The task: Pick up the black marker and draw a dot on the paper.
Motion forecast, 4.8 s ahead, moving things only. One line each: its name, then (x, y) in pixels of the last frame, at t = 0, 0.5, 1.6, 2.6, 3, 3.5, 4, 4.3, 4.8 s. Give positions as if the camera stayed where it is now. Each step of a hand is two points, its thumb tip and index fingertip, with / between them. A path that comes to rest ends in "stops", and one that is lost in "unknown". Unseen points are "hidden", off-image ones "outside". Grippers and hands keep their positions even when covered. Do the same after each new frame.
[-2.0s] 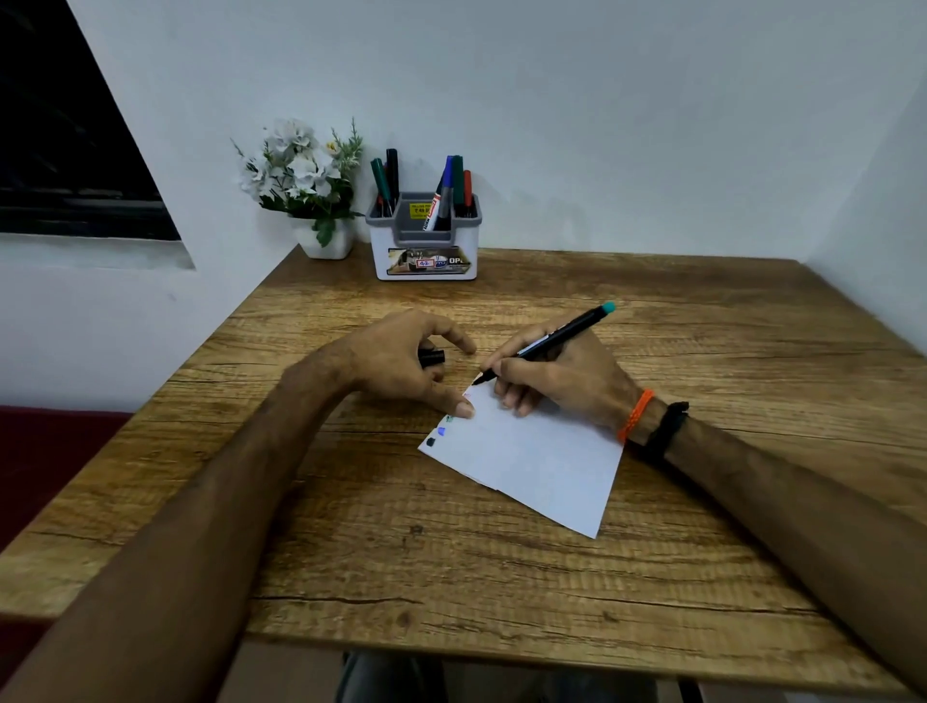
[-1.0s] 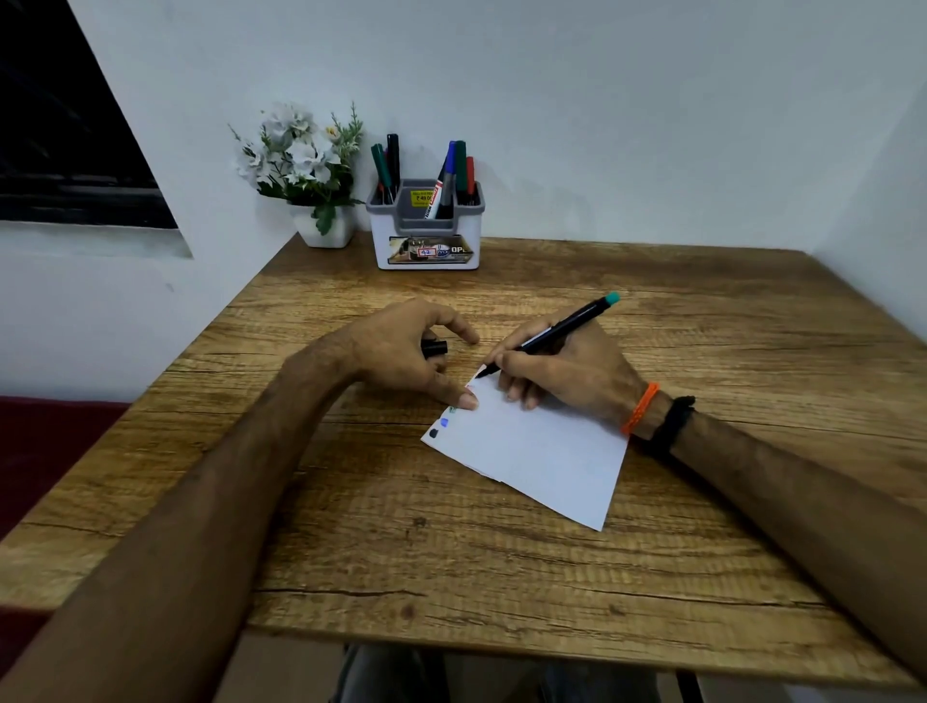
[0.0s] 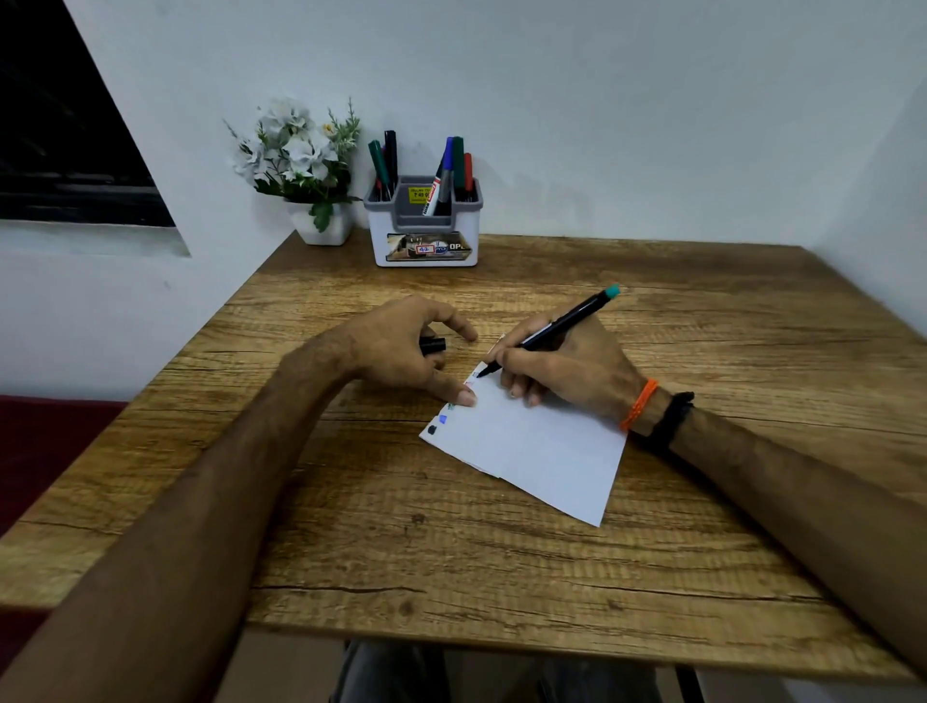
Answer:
black marker: (552, 330) (556, 324) (563, 291) (503, 292) (508, 299) (494, 278) (480, 286) (483, 256) (484, 136)
black marker cap: (432, 345) (431, 345) (443, 300) (440, 284) (451, 287) (437, 262) (477, 214) (487, 192) (492, 81)
left hand: (480, 394)/(483, 337) (479, 394)/(483, 337) (459, 310)/(466, 297) (465, 282)/(466, 284) (467, 270)/(464, 294) (460, 255)/(458, 253) (485, 246)/(440, 207) (458, 231)/(436, 228) (448, 301)/(421, 285)
right hand: (500, 354)/(495, 359) (504, 343)/(498, 352) (524, 284)/(521, 293) (519, 288)/(511, 294) (519, 294)/(519, 304) (508, 280)/(508, 286) (474, 313)/(474, 175) (475, 278)/(484, 148) (472, 159)/(497, 43)

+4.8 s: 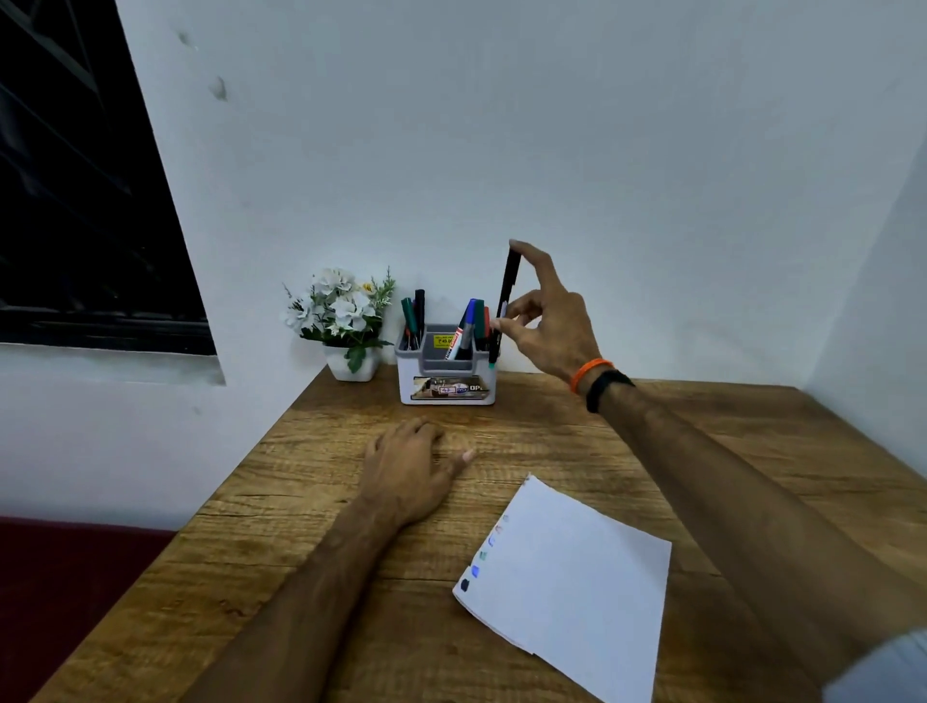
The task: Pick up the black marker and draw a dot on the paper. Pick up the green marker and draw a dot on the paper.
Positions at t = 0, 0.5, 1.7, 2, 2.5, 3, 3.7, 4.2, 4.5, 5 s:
black marker: (504, 306) (487, 341) hidden hidden hidden hidden hidden hidden hidden hidden
black marker cap: (511, 267) (487, 314) hidden hidden hidden hidden hidden hidden hidden hidden
green marker: (414, 336) (414, 336) (409, 335) (413, 297) (510, 432) (545, 463) (545, 454) (549, 454) (567, 448) (582, 467)
green marker cap: (408, 313) (408, 313) (406, 312) (414, 266) (464, 395) (492, 461) (495, 474) (498, 474) (494, 478) (464, 489)
left hand: (471, 445)/(444, 426) (470, 445)/(444, 427) (427, 428)/(392, 418) (430, 429)/(395, 416) (478, 425)/(464, 384) (490, 453)/(493, 450) (528, 472)/(542, 489) (531, 464)/(542, 483) (553, 478)/(548, 457) (517, 532)/(507, 473)
right hand: (494, 323)/(515, 242) (485, 340)/(484, 290) (404, 327)/(418, 311) (410, 284)/(421, 271) (485, 405)/(481, 403) (539, 457)/(538, 457) (512, 452)/(529, 463) (516, 442)/(540, 466) (531, 434)/(557, 457) (527, 478)/(514, 489)

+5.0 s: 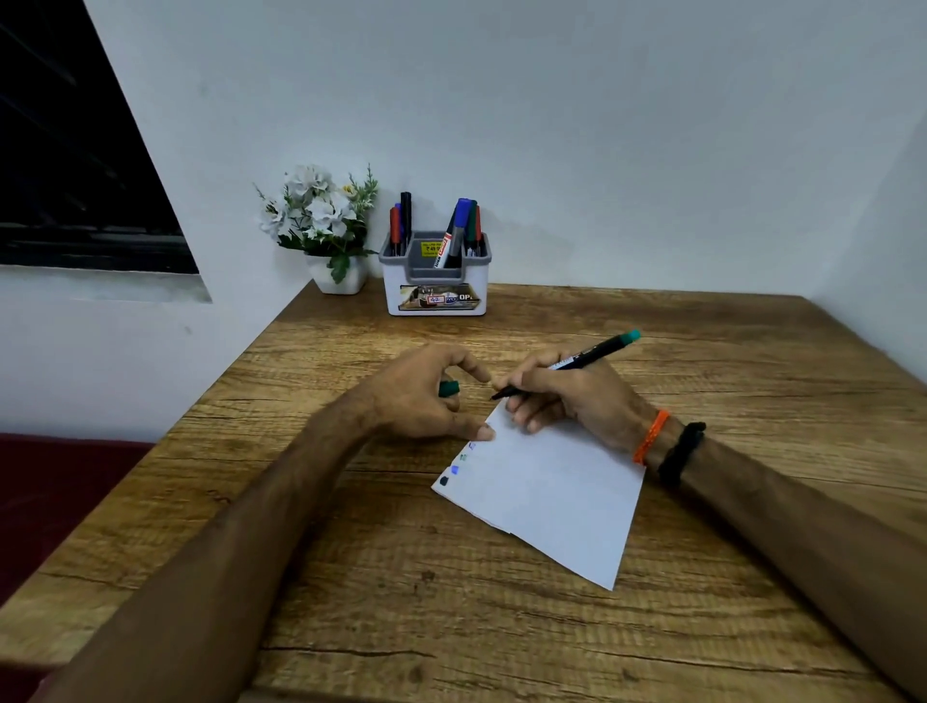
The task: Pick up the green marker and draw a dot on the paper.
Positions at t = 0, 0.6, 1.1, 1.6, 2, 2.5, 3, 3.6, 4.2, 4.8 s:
green marker: (568, 365) (568, 379) (565, 379) (566, 378) (568, 378) (569, 378) (585, 350) (564, 347) (528, 352) (505, 350)
green marker cap: (448, 388) (446, 394) (447, 394) (448, 395) (447, 395) (446, 394) (443, 381) (452, 356) (461, 360) (454, 342)
left hand: (500, 429)/(493, 376) (493, 436)/(487, 369) (494, 433)/(488, 368) (493, 433)/(487, 368) (493, 434)/(487, 367) (495, 433)/(487, 367) (490, 412)/(491, 365) (469, 364)/(480, 355) (483, 372)/(493, 349) (469, 329)/(472, 348)
right hand: (513, 379)/(499, 390) (511, 396)/(507, 405) (509, 399)/(508, 407) (511, 398)/(509, 405) (512, 397)/(510, 406) (513, 398)/(511, 407) (525, 358)/(526, 363) (548, 336)/(511, 343) (525, 343)/(524, 350) (521, 349)/(521, 355)

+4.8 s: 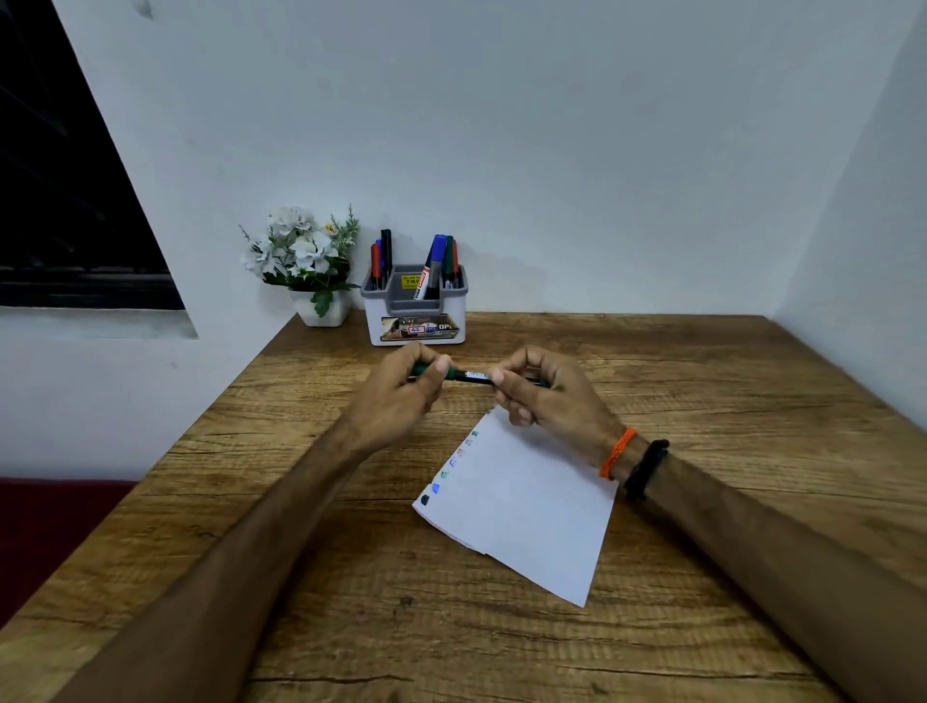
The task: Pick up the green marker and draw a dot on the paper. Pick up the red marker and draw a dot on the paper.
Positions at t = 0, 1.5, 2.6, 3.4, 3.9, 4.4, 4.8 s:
green marker: (481, 377) (470, 278) (454, 278) stops
green marker cap: (432, 371) (474, 230) (456, 252) stops
red marker: (377, 283) (377, 283) (377, 283) (377, 283) (368, 275) (395, 224) (494, 382)
red marker cap: (375, 261) (375, 261) (375, 261) (375, 261) (365, 250) (394, 171) (449, 338)
left hand: (445, 358)/(449, 376) (433, 374)/(406, 355) (434, 375)/(410, 356) (389, 360)/(359, 352) (389, 361)/(357, 353) (392, 354)/(370, 345) (462, 365)/(455, 326)
right hand: (494, 376)/(495, 381) (463, 290)/(476, 198) (468, 272)/(458, 234) (373, 264)/(373, 238) (358, 272)/(371, 240) (385, 195)/(384, 185) (463, 361)/(472, 347)

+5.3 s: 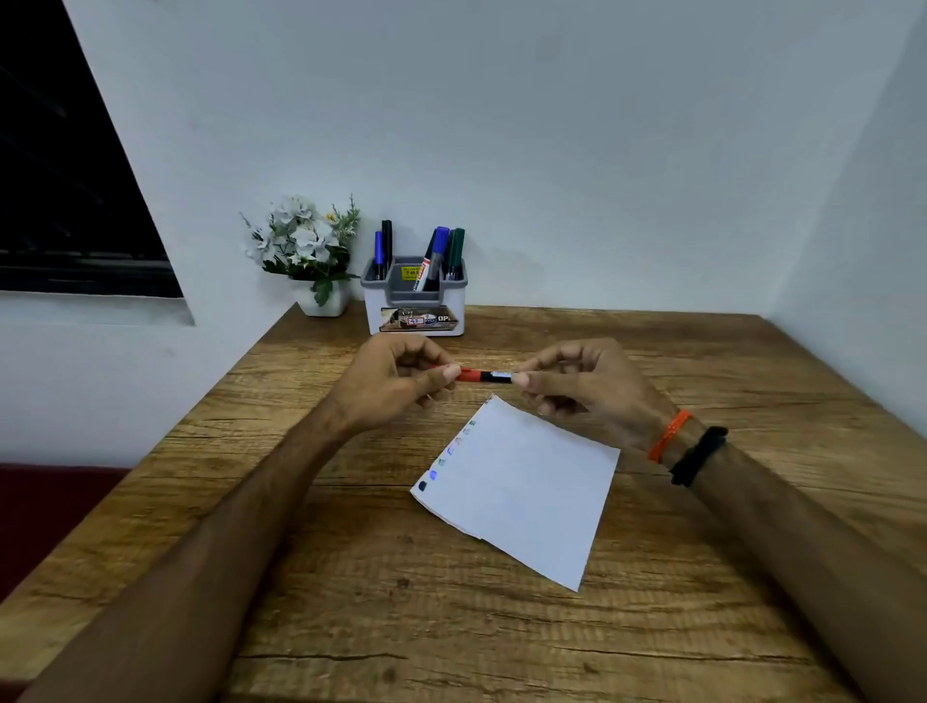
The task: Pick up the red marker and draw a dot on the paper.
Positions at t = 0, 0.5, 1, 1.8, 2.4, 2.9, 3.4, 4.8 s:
red marker: (507, 377) (507, 379) (513, 374) (550, 363) (542, 382) (541, 385) (543, 383) (561, 360)
red marker cap: (459, 374) (451, 388) (446, 394) (439, 402) (434, 406) (434, 406) (433, 406) (428, 372)
left hand: (458, 373)/(456, 369) (489, 387)/(487, 394) (489, 387)/(494, 402) (492, 431)/(485, 384) (485, 441)/(476, 392) (485, 441)/(479, 391) (486, 441)/(481, 390) (453, 373)/(454, 368)
right hand: (520, 383)/(519, 377) (498, 372)/(491, 378) (482, 370)/(489, 384) (531, 361)/(507, 358) (492, 399)/(491, 403) (493, 404)/(488, 408) (495, 402)/(493, 409) (522, 356)/(499, 365)

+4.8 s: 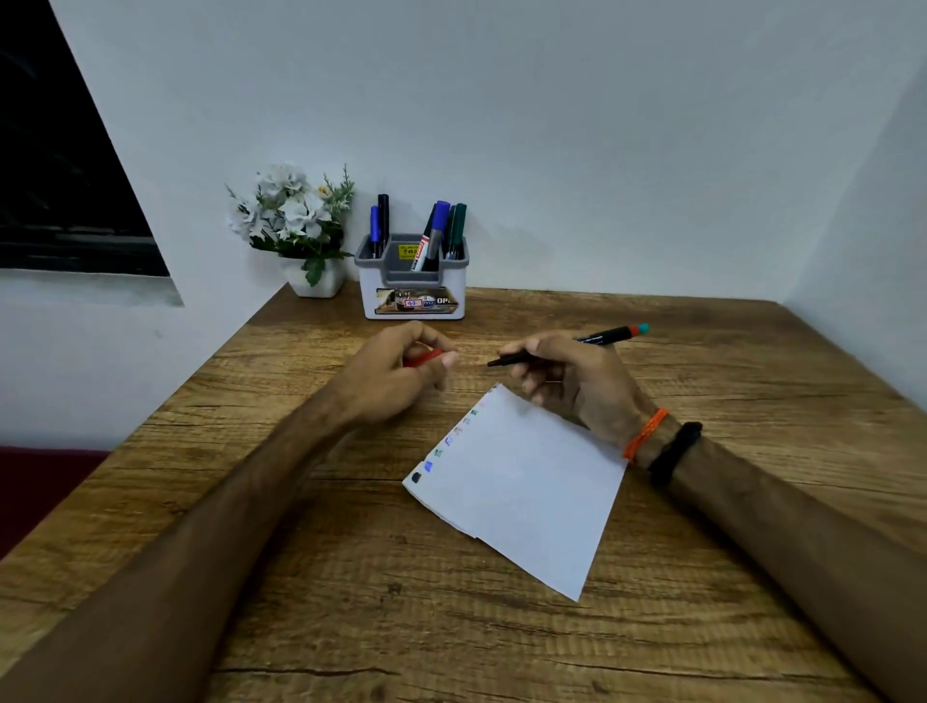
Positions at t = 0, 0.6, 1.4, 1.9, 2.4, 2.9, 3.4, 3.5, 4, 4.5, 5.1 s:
red marker: (569, 346) (548, 346) (494, 356) (495, 357) (487, 345) (467, 339) (465, 249) (461, 233) (448, 196) (447, 240) (447, 245)
red marker cap: (426, 358) (441, 363) (432, 354) (442, 356) (446, 309) (455, 281) (470, 202) (468, 187) (456, 153) (446, 213) (446, 219)
left hand: (453, 359)/(453, 354) (462, 369)/(463, 355) (458, 334)/(458, 357) (468, 340)/(460, 360) (461, 331)/(440, 300) (468, 319)/(441, 288) (431, 346)/(402, 329) stops
right hand: (527, 342)/(503, 352) (508, 343)/(515, 349) (500, 356)/(493, 351) (493, 352)/(495, 356) (491, 361)/(492, 321) (463, 356)/(447, 232) (460, 267)/(472, 163) (455, 250)/(472, 149) (446, 212)/(465, 117) (446, 244)/(446, 188) (445, 227)/(456, 176)

